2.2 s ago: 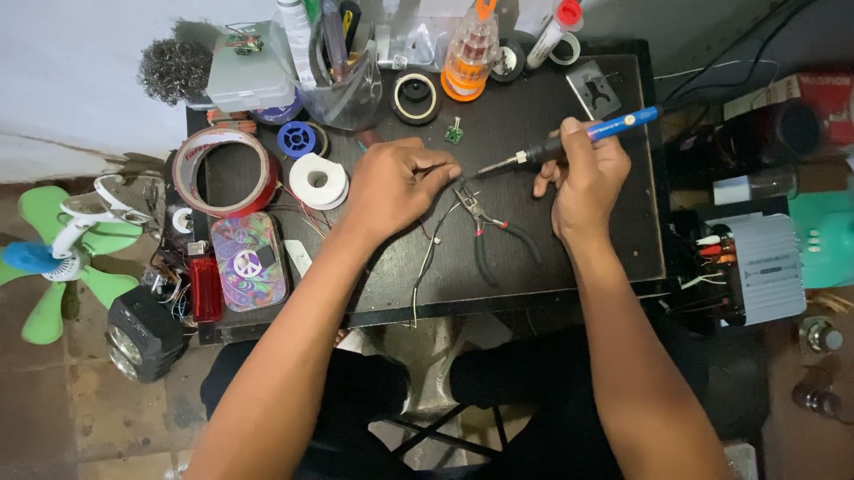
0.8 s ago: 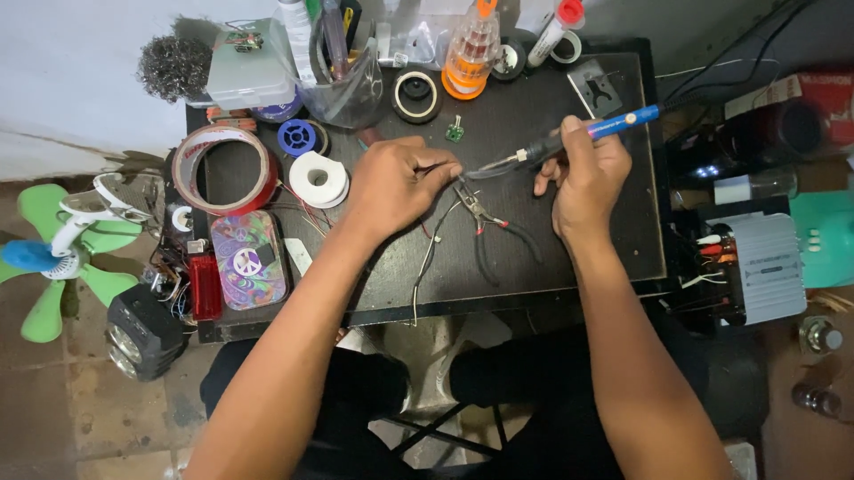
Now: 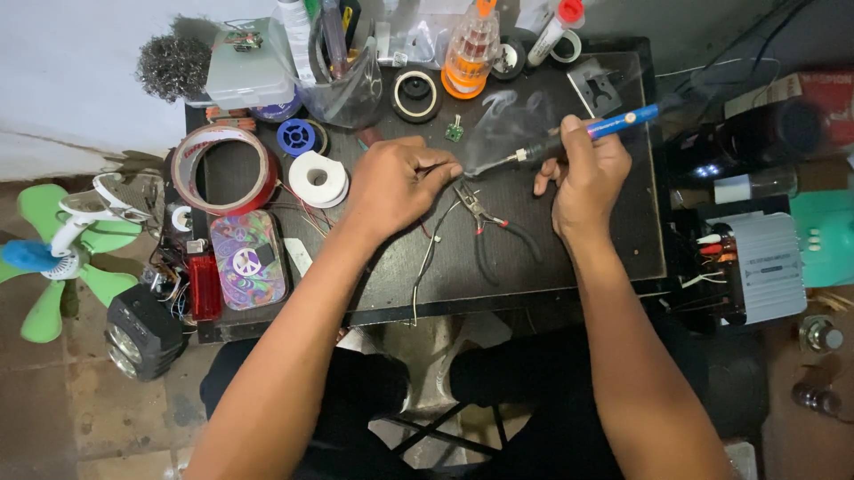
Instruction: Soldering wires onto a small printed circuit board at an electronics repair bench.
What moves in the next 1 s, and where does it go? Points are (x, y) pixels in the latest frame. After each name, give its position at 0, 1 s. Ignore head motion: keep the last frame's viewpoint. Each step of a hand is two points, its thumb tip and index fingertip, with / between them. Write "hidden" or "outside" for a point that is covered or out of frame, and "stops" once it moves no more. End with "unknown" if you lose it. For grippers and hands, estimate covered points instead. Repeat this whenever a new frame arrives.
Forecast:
blue-handled soldering iron: (564, 141) (583, 139)
left hand: (454, 165)/(459, 163) (430, 148)/(436, 141)
right hand: (568, 121)/(559, 138) (592, 118)/(578, 134)

